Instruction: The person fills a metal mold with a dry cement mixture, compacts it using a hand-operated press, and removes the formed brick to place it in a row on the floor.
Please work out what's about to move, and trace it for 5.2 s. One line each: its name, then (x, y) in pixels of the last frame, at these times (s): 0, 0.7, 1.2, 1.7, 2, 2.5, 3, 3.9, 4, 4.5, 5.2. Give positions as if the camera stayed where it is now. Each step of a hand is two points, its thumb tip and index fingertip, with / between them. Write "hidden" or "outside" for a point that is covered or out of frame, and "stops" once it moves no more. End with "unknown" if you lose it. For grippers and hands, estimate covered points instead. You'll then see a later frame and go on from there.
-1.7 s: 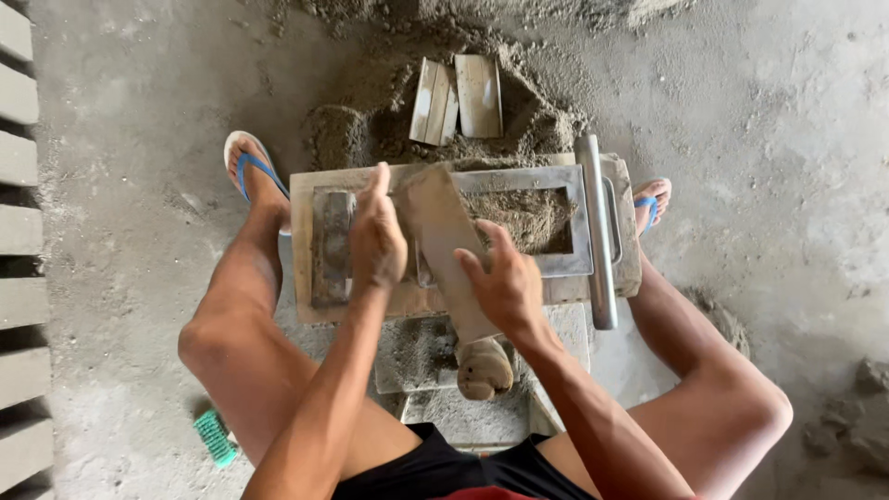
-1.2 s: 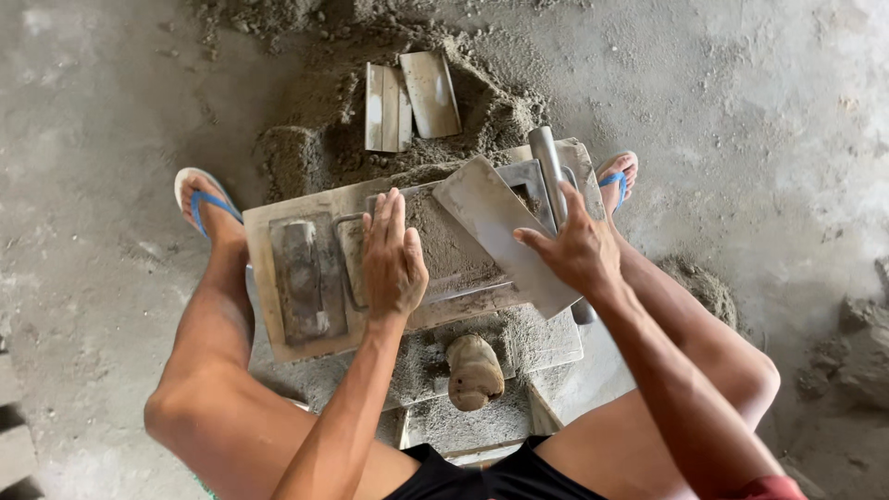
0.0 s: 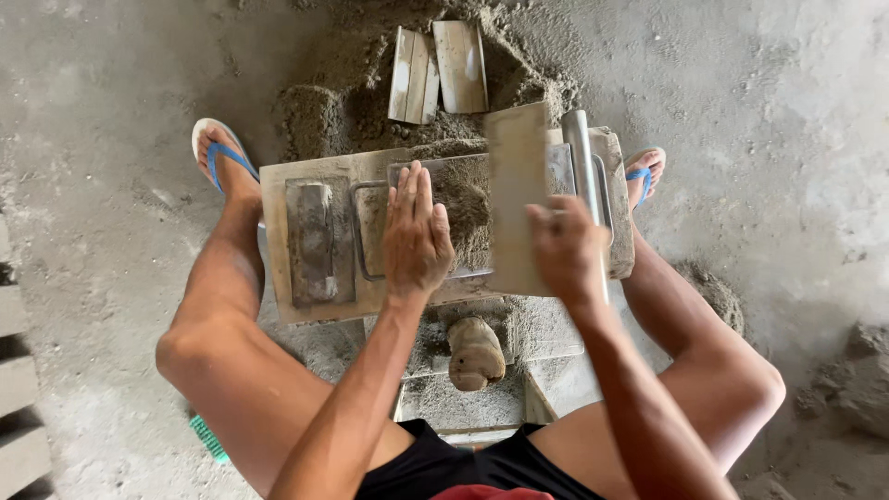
flat metal scraper: (518, 194) (474, 224) outside (796, 348) (789, 345) (778, 341) (766, 336) stops
steel rod: (586, 194) (586, 194) (586, 194) (586, 194) (586, 194) (586, 194) (586, 194) (605, 217) (610, 219) (650, 266) (587, 219)
metal press lid with handle: (320, 242) (320, 242) (320, 242) (320, 242) (320, 242) (320, 242) (318, 240) (497, 218) (498, 219) (498, 223) (477, 233)
left hand: (439, 215)/(428, 178) (399, 169)/(445, 130) (871, 271)/(862, 256) (818, 314)/(808, 305) (784, 269)/(774, 268) (374, 205)/(363, 196) (340, 228)/(300, 235) (541, 249)/(514, 211) (541, 250)/(517, 211) (552, 244)/(534, 186) (479, 288)/(456, 205)
right hand: (535, 221)/(547, 216) (504, 258)/(499, 240) outside (765, 374)/(790, 360) (829, 314)/(810, 325) (491, 233)/(485, 217) (648, 233)/(653, 218) (638, 230)/(625, 231) (642, 230)/(628, 227) (658, 236)/(628, 243) (560, 228)/(551, 240)

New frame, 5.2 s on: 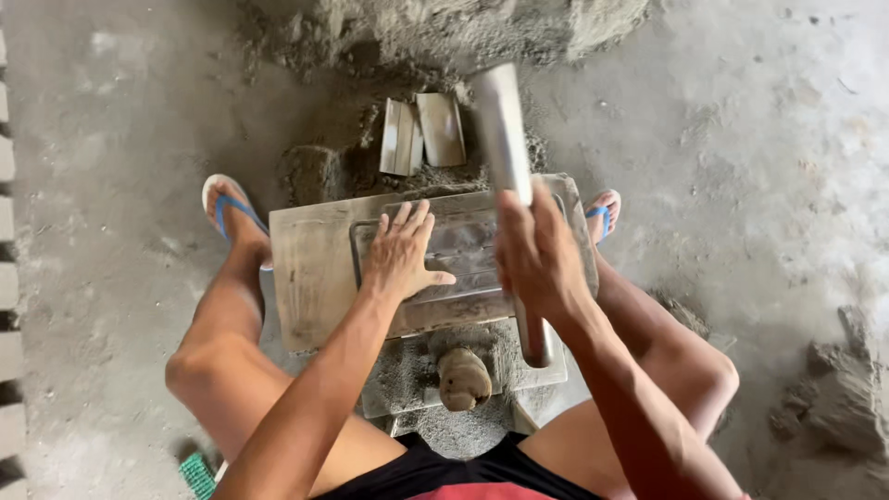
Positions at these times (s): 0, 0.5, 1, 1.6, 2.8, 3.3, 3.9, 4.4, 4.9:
steel rod: (514, 208) (530, 219) (506, 277) (520, 262) (577, 241) (571, 234) stops
metal press lid with handle: (451, 253) (452, 253) (455, 243) (457, 252) (464, 250) (467, 242) (464, 208) (489, 414) (495, 454)
metal brick mold with side handles: (451, 256) (451, 256) (451, 256) (451, 256) (462, 255) (466, 244) (466, 211) (491, 403) (478, 365)
left hand: (453, 293)/(431, 226) (457, 289)/(431, 225) (452, 291)/(432, 227) (456, 289)/(432, 225) (370, 219)/(363, 226) (370, 223)/(369, 235) (374, 162)/(371, 181) (386, 359)/(388, 379) (393, 360)/(396, 364)
right hand: (502, 222)/(496, 232) (514, 246)/(516, 220) (494, 249)/(492, 280) (511, 234)/(512, 269) (597, 247)/(594, 262) (559, 201)/(553, 199) (558, 170)/(551, 180) (602, 353)/(589, 354) (558, 347)/(544, 352)

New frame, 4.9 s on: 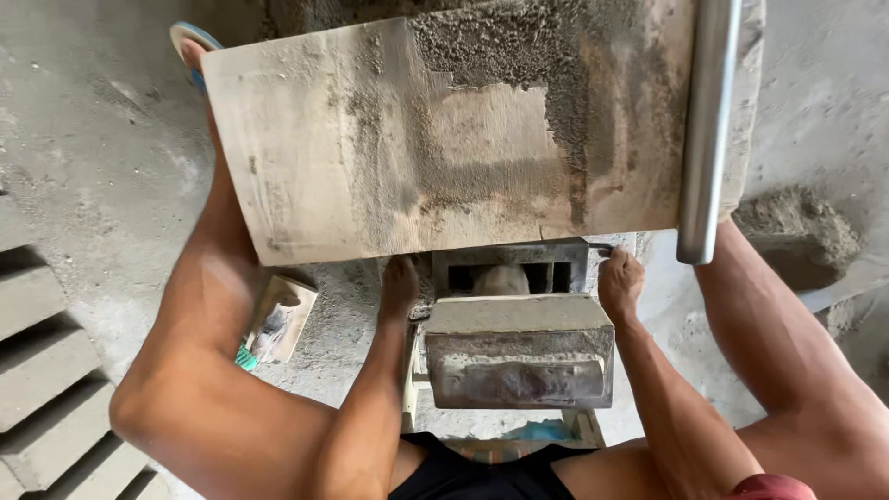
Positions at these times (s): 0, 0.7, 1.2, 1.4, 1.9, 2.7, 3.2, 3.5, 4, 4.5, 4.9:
metal press lid with handle: (518, 369) (530, 365) (498, 341) (338, 222) (275, 155) (308, 163) stops
formed cement brick: (518, 328) (518, 328) (518, 328) (518, 328) (518, 328) (515, 329) (313, 239) hidden hidden hidden hidden
left hand: (401, 261)/(408, 261) (552, 435)/(547, 377) (522, 388)/(498, 339) (393, 254)/(329, 230) (299, 173)/(235, 167) (394, 307)/(431, 307) outside/(11, 199) unknown
right hand: (622, 257)/(602, 259) (641, 476)/(662, 411) (601, 435)/(617, 361) (405, 250)/(358, 175) (331, 179)/(285, 112) (619, 309)/(577, 304) unknown

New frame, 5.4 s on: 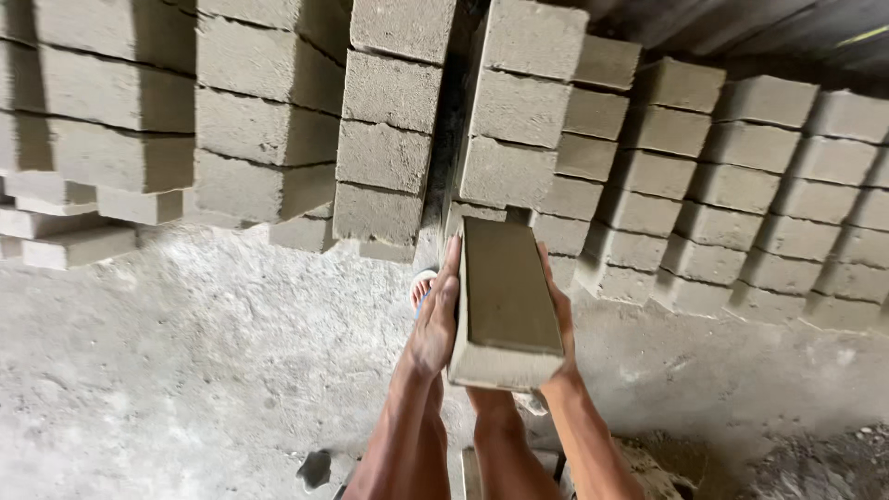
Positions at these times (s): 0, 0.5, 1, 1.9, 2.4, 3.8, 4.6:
formed cement brick: (506, 299) (506, 255) (506, 249) (492, 232) (492, 232) hidden hidden
dark rectangular base plate: (527, 421) (491, 285) (491, 275) (493, 437) outside outside outside
left hand: (453, 290)/(460, 248) (455, 207)/(460, 189) (457, 204)/(456, 188) (442, 394)/(469, 367) outside outside outside
right hand: (540, 291)/(530, 256) (521, 224)/(514, 211) (533, 216)/(524, 206) (570, 416)/(556, 389) outside outside outside

